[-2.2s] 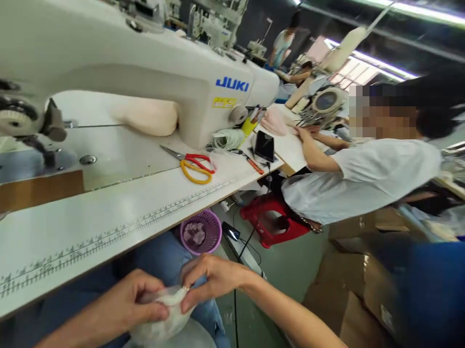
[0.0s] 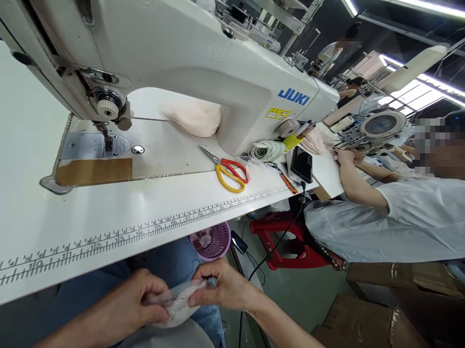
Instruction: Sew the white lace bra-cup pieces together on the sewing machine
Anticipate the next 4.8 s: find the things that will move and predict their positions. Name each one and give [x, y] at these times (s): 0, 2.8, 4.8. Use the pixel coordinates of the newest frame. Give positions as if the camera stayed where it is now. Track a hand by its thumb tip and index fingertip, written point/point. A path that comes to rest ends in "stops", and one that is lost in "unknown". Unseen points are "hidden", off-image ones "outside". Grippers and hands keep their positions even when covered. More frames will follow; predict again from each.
sewn white lace bra cup: [178, 304] outside outside
right hand: [185, 311]/[192, 297] outside unknown

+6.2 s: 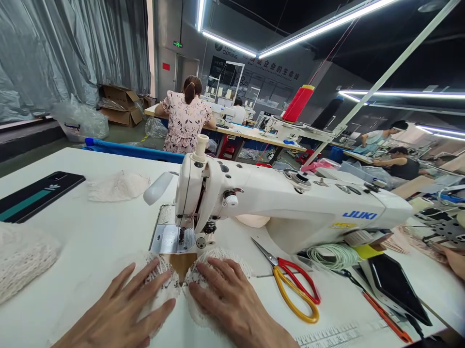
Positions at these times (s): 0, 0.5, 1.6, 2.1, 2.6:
white lace cup panels: [214, 282] [220, 273] [228, 264] [249, 268] [366, 317]
left hand: [149, 311]/[177, 302] [152, 296]/[178, 294] unknown
right hand: [205, 300]/[192, 285] [195, 309]/[195, 302] [261, 238]/[256, 233] unknown

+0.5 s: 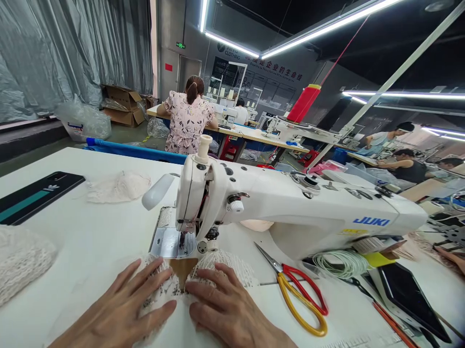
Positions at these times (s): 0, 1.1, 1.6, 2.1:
white lace cup panels: [222, 280] [230, 271] [252, 275] [386, 340]
right hand: [195, 319]/[195, 312] [265, 243]/[260, 238] unknown

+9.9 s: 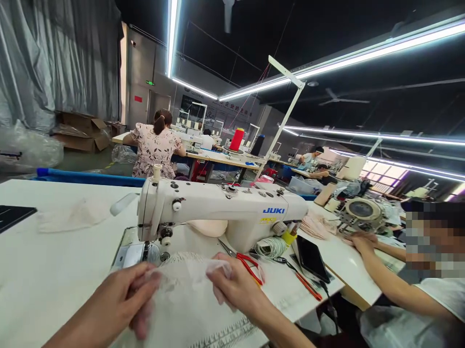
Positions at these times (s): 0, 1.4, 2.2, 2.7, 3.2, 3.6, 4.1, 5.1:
white lace and mesh piece: [178, 282] [122, 296] [129, 287] [130, 283] [131, 280] [127, 287] [129, 288] [134, 278]
left hand: [168, 279]/[159, 287] [118, 269]/[135, 271] [141, 259]/[138, 269] [139, 253]/[139, 266] [138, 251]/[139, 265] [133, 257]/[137, 269] [137, 255]/[140, 272] [142, 272]/[144, 266]
right hand: [206, 272]/[209, 282] [144, 284]/[139, 290] [151, 271]/[146, 281] [153, 267]/[150, 278] [154, 265]/[152, 276] [151, 276]/[146, 281] [149, 282]/[144, 288] [146, 280]/[148, 278]

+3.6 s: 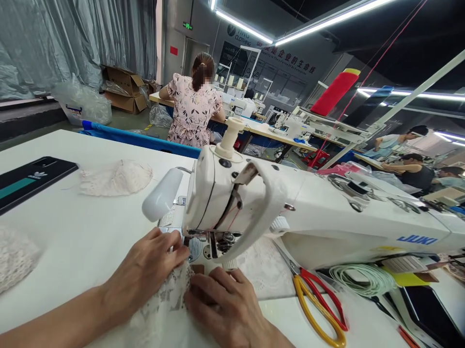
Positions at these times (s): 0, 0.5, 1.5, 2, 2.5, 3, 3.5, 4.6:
white lace and mesh piece: [166, 295] [168, 301] [174, 284] [170, 269] [172, 238] stops
left hand: [172, 249]/[177, 264] [177, 254]/[181, 273] [182, 271]/[185, 263] unknown
right hand: [197, 295]/[190, 295] [194, 304]/[187, 305] [192, 304]/[192, 293] [192, 296]/[185, 277] [195, 313]/[190, 281] [186, 314]/[193, 271] [186, 317]/[189, 271] [185, 315]/[186, 273]

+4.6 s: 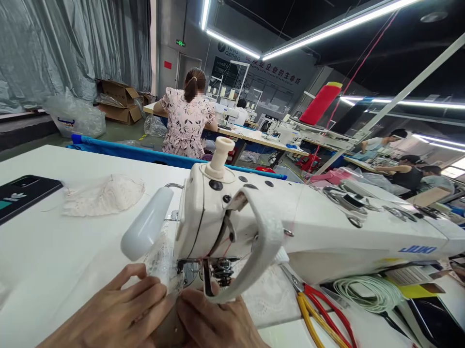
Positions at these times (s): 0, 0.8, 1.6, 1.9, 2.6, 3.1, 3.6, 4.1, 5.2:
white lace and mesh piece: [161, 263] [163, 263] [163, 264] [162, 258] [159, 258] [172, 318] [164, 316] [171, 294] [167, 272]
right hand: outside/[180, 303] outside/[184, 298] [186, 326]/[184, 299] outside/[183, 291] outside/[179, 294] [182, 339]/[185, 294] outside/[185, 317] [187, 322]/[180, 314] outside/[188, 290]

